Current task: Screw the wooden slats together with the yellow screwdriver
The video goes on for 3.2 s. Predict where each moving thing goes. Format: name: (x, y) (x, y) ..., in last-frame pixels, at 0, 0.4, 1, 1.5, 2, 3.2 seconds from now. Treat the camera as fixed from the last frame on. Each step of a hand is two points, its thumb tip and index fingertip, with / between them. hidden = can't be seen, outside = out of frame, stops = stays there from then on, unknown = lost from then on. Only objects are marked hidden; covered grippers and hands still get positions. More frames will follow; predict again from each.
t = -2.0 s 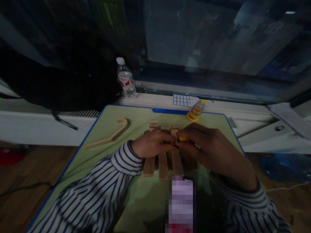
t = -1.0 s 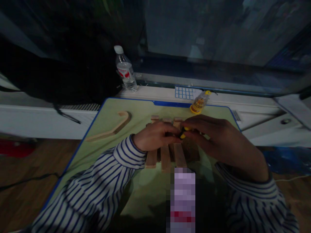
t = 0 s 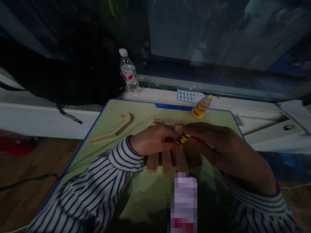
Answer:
left hand: (179, 147)/(182, 146) (171, 127)/(175, 119) (172, 126)/(177, 126) (174, 131)/(181, 119) (176, 150)/(177, 125) (186, 172)/(182, 169)
right hand: (195, 143)/(181, 131) (193, 145)/(179, 134) (191, 144)/(185, 138) (190, 149)/(180, 137) (193, 145)/(184, 136) (196, 142)/(189, 138)

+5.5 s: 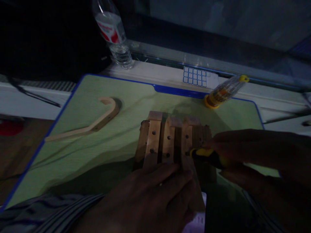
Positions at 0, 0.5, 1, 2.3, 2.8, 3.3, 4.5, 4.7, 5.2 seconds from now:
yellow and black screwdriver: (210, 156) (210, 158) (211, 161) (214, 160) (212, 159) (215, 161) (217, 160) (218, 160) (220, 159)
left hand: (187, 214)/(198, 193) (188, 213)/(197, 192) (192, 213)/(198, 198) (186, 212)/(197, 197) (184, 209)/(195, 194) (184, 210)/(195, 198) (185, 214)/(194, 197) (186, 214)/(194, 198) (188, 216)/(196, 196)

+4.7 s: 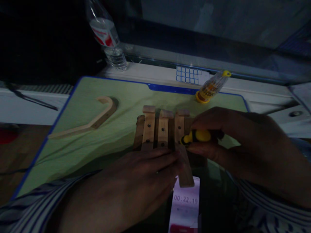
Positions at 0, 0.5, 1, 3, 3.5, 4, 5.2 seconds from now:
yellow and black screwdriver: (198, 137) (199, 136) (201, 134) hidden hidden (197, 138) (188, 137)
left hand: (176, 187)/(185, 178) (178, 188)/(186, 175) (178, 189)/(186, 175) (164, 182)/(187, 167) (166, 181)/(186, 168) (168, 180)/(186, 170) (175, 185)/(188, 172)
right hand: (192, 152)/(197, 141) (192, 150)/(201, 139) (192, 144)/(200, 134) unknown

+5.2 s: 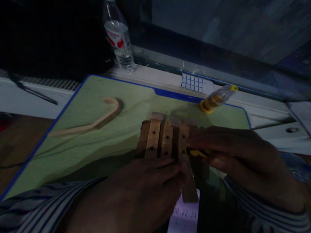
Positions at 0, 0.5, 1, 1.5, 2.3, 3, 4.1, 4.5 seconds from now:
yellow and black screwdriver: (200, 153) (200, 150) (200, 152) (204, 156) stops
left hand: (179, 199)/(192, 184) (178, 196)/(193, 184) (181, 197)/(192, 188) (178, 199)/(192, 190) (183, 201)/(189, 189) (186, 201)/(186, 191) (186, 200)/(188, 188) (186, 200)/(188, 188)
right hand: (205, 164)/(188, 147) (210, 168)/(189, 138) (207, 162)/(188, 145) (206, 172)/(198, 162) (203, 169)/(210, 157) (203, 172)/(194, 153) (214, 166)/(193, 152) (212, 167)/(193, 151)

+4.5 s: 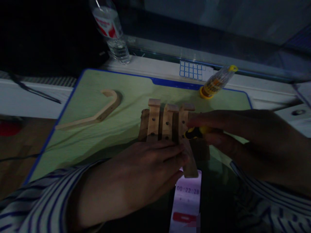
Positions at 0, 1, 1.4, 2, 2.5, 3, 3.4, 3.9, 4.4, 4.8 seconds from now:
yellow and black screwdriver: (200, 131) (206, 128) (203, 125) (199, 130) (203, 132) (204, 129) (204, 130) (202, 133) (205, 132) (204, 136)
left hand: (185, 174)/(188, 167) (183, 173)/(190, 163) (182, 171)/(190, 164) (184, 174)/(189, 166) (187, 184)/(191, 168) stops
right hand: (208, 141)/(189, 129) (207, 136)/(204, 129) (203, 134)/(193, 117) (214, 138)/(188, 117) (213, 138)/(188, 123) (206, 141)/(190, 133) (203, 143)/(187, 129) (201, 146)/(183, 129) (212, 145)/(189, 127) (205, 148)/(187, 136)

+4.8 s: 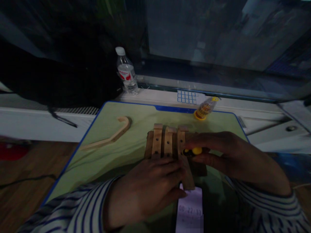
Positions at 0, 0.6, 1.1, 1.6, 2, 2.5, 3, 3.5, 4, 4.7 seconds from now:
yellow and black screwdriver: (194, 151) (193, 151) (196, 164) (193, 155) (194, 149) (190, 143) (188, 144) stops
left hand: (186, 195)/(189, 182) (186, 194)/(189, 184) (187, 198)/(189, 179) (184, 190)/(188, 178) (185, 188)/(188, 173) (183, 154)/(186, 146) (183, 149)/(183, 148) (183, 151)/(188, 148) (186, 152)/(187, 150) (184, 152)/(189, 153)
right hand: (196, 160)/(183, 151) (194, 159)/(180, 149) (203, 174)/(185, 166) (206, 171)/(192, 152) (200, 159)/(194, 145) (190, 154)/(181, 140) (194, 150)/(181, 137) (193, 154)/(182, 142) (195, 156)/(183, 139) (193, 155)/(184, 142)

